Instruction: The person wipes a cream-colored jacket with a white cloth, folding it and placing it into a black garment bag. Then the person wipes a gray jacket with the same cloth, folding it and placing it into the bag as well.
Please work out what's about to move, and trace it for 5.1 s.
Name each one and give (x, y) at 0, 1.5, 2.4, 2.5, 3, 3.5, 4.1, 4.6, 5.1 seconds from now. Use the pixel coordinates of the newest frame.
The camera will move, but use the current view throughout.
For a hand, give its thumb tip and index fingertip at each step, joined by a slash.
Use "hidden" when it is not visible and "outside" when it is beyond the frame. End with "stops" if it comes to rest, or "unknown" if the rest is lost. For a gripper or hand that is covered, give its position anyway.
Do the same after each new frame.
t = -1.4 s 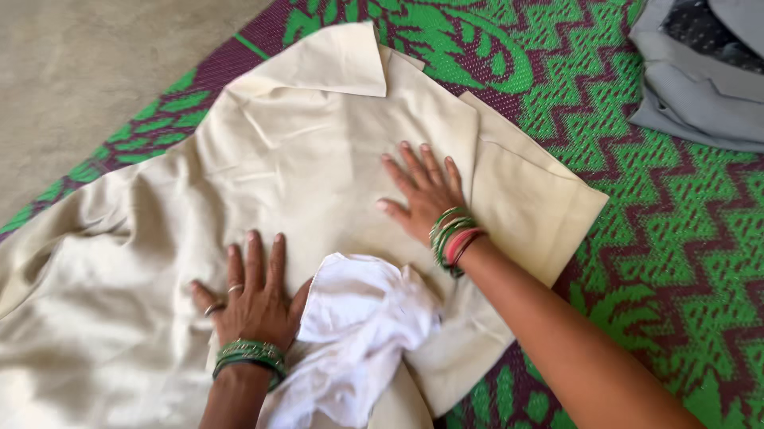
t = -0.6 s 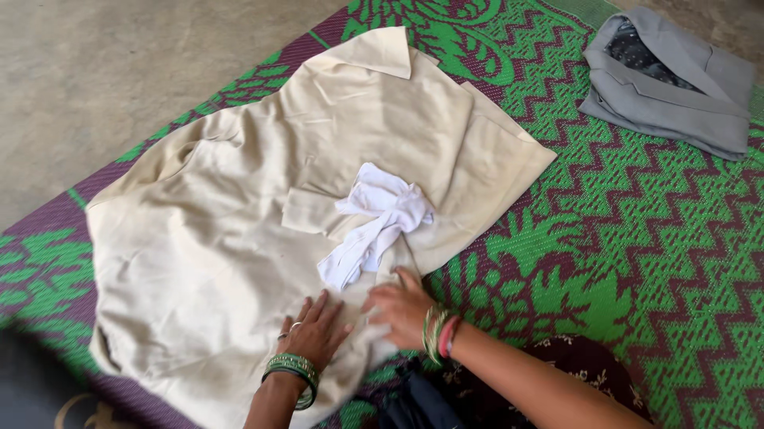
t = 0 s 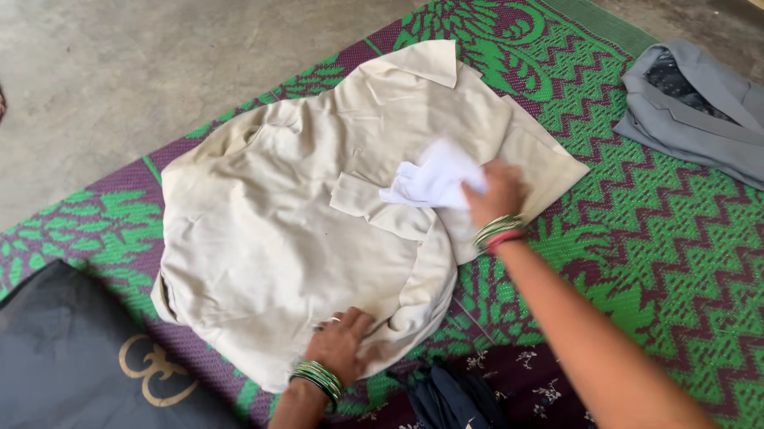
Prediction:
cream-colored jacket: (328, 209) (328, 182) (425, 140) (427, 139) (477, 137) (456, 155) (448, 168) (449, 119) (416, 160)
white cloth: (436, 179) (511, 239) (518, 239) (516, 241) (537, 229) (533, 217) (525, 222) (530, 207) (520, 243)
left hand: (368, 354)/(365, 327) (468, 269)/(468, 242) (477, 240)/(476, 211) (472, 236)/(474, 213) (539, 153)/(567, 147) (469, 100)/(472, 96) (468, 110)/(474, 105) (497, 128)/(507, 87) (474, 283)/(482, 238)
right hand: (464, 188)/(478, 183) (539, 163)/(554, 157) (571, 180)/(577, 182) (573, 186)/(575, 191) (584, 173)/(582, 168) (570, 167)/(573, 173) (554, 174)/(565, 170) (587, 149)/(598, 139) (568, 189)/(574, 204)

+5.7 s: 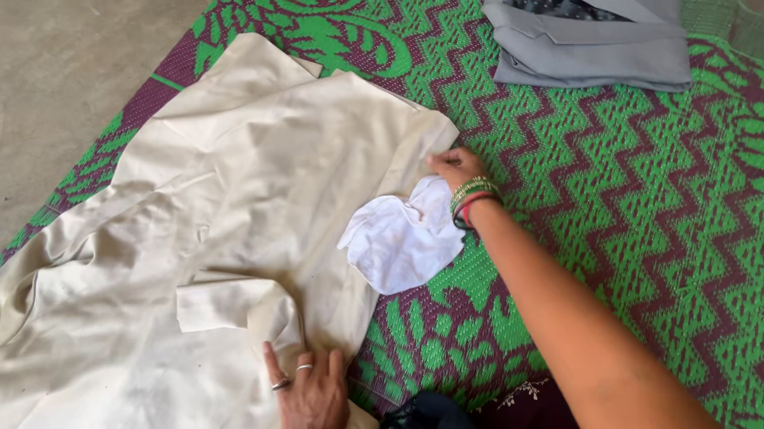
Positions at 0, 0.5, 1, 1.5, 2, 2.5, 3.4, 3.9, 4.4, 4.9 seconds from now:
cream-colored jacket: (215, 238) (214, 236) (220, 230) (236, 218) (220, 226) (165, 232) (155, 331) (94, 352) (153, 300) (158, 289)
white cloth: (403, 238) (416, 229) (452, 220) (465, 255) (417, 278) (355, 203) (383, 291) stops
left hand: (334, 367)/(333, 357) (340, 366)/(331, 357) (388, 304)/(386, 288) (430, 282)/(408, 226) (331, 326)/(326, 278) (211, 262)/(205, 256) outside outside outside (158, 371)/(132, 324)
right hand: (432, 159)/(439, 156) (440, 134)/(450, 104) (482, 124)/(489, 124) (480, 164)/(495, 161) (453, 158)/(458, 169) (316, 100)/(324, 91) (214, 361)/(237, 334) outside/(30, 217) (257, 299)/(233, 273) (378, 202)/(375, 176)

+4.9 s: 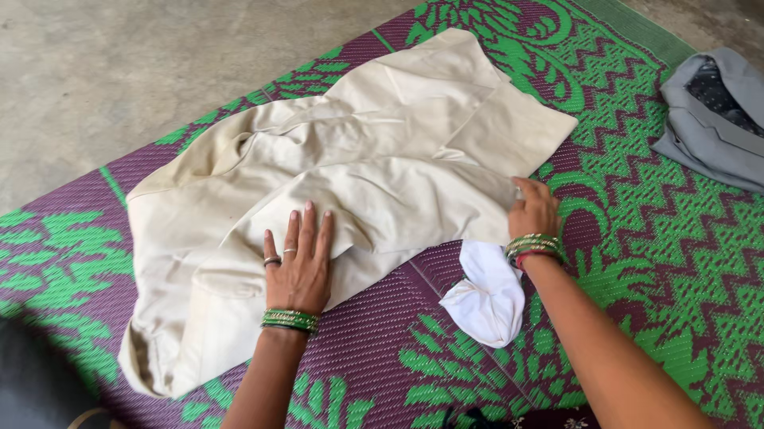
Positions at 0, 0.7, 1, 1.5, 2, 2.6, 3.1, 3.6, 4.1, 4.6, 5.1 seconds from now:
cream-colored jacket: (334, 197) (328, 187) (319, 184) (331, 169) (343, 170) (317, 172) (328, 178) (334, 186) (324, 190) (321, 193) (332, 186)
left hand: (321, 255)/(326, 211) (309, 271)/(320, 217) (352, 254)/(345, 238) (422, 181)/(414, 147) (338, 165)/(321, 163) (277, 123)/(265, 100) (301, 153)/(311, 137) (321, 212)/(349, 184) (294, 148)/(283, 116) (264, 166)/(212, 127) (177, 182)/(162, 164)
right hand: (513, 204)/(519, 182) (549, 64)/(567, 38) (509, 130)/(519, 106) (458, 127)/(447, 107) (480, 101)/(486, 71) (395, 85)/(388, 61) (386, 69)/(376, 74) (499, 109)/(488, 105) (423, 95)/(418, 90) (406, 77)/(402, 63) (491, 25)/(494, 12)

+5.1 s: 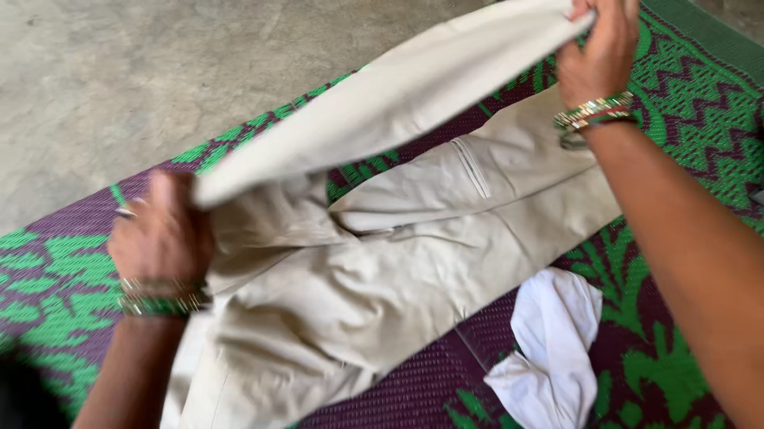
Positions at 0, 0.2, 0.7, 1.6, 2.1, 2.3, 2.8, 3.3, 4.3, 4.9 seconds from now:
cream-colored jacket: (376, 226) (382, 257) (403, 252) (370, 250) (377, 235) (372, 237) (384, 236) (380, 251) stops
white cloth: (549, 352) (549, 352) (549, 352) (549, 352) (549, 352) (549, 352) (549, 352) (549, 352) (549, 352) (534, 350)
left hand: (195, 209)/(180, 188) (296, 335)/(298, 309) (281, 330)/(286, 310) (280, 208)/(265, 211) (348, 250)/(328, 198) (368, 274)/(330, 201) (433, 231)/(417, 175) (491, 199)/(480, 143) (493, 206)/(454, 153) (350, 270)/(317, 224)
right hand: (578, 40)/(586, 24) (602, 84)/(620, 77) (642, 95)/(667, 92) (576, 124)/(576, 91) (586, 101)/(590, 61) (569, 127)/(571, 91) (473, 151)/(476, 124) (523, 97)/(554, 112) (503, 130)/(516, 97) (546, 329)/(509, 301)

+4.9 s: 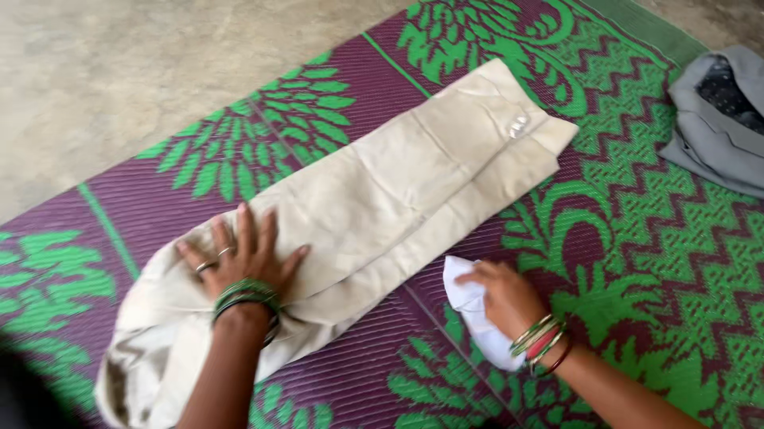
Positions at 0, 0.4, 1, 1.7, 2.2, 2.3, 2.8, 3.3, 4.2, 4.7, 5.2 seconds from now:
white cloth: (480, 312) (310, 228) (314, 227) (414, 171) (345, 204) (437, 159) (368, 229) (366, 194) (369, 198) (377, 155) (441, 102)
left hand: (309, 252)/(277, 213) (304, 294)/(263, 248) (264, 269)/(240, 238) (284, 262)/(253, 230) (283, 258)/(252, 228) (282, 258)/(251, 226) (284, 258)/(252, 226) (283, 259)/(251, 226) (332, 234)/(314, 201) (399, 189)/(378, 158) (410, 177)/(390, 146)
right hand: (485, 289)/(452, 269) (287, 283)/(260, 240) (285, 267)/(267, 234) (424, 196)/(422, 187) (375, 230)/(379, 226) (439, 183)/(441, 180) (342, 274)/(325, 243) (356, 213)/(367, 169) (394, 185)/(377, 169) (385, 173)/(374, 152) (464, 108)/(463, 93)

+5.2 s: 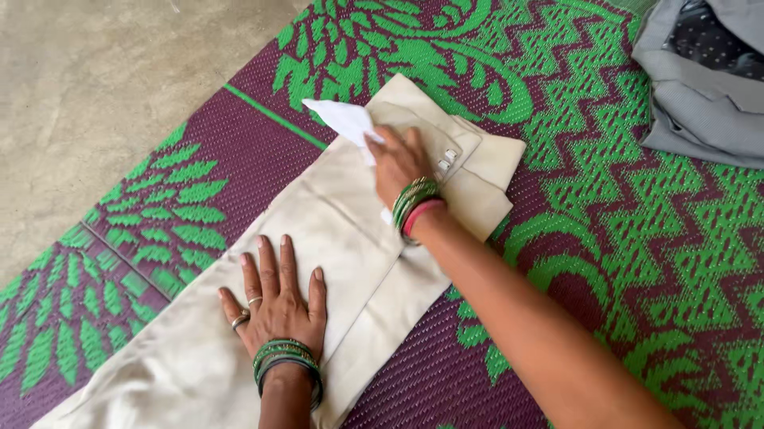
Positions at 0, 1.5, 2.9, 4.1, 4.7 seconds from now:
cream-colored jacket: (304, 280) (304, 280) (304, 280) (252, 316) (319, 311)
white cloth: (358, 137) (417, 132) (273, 423) outside outside
left hand: (316, 273)/(282, 236) (311, 279)/(278, 244) outside outside/(423, 354) (159, 419)/(113, 384)
right hand: (374, 159)/(368, 137) (418, 167)/(427, 146) outside outside outside/(339, 425)

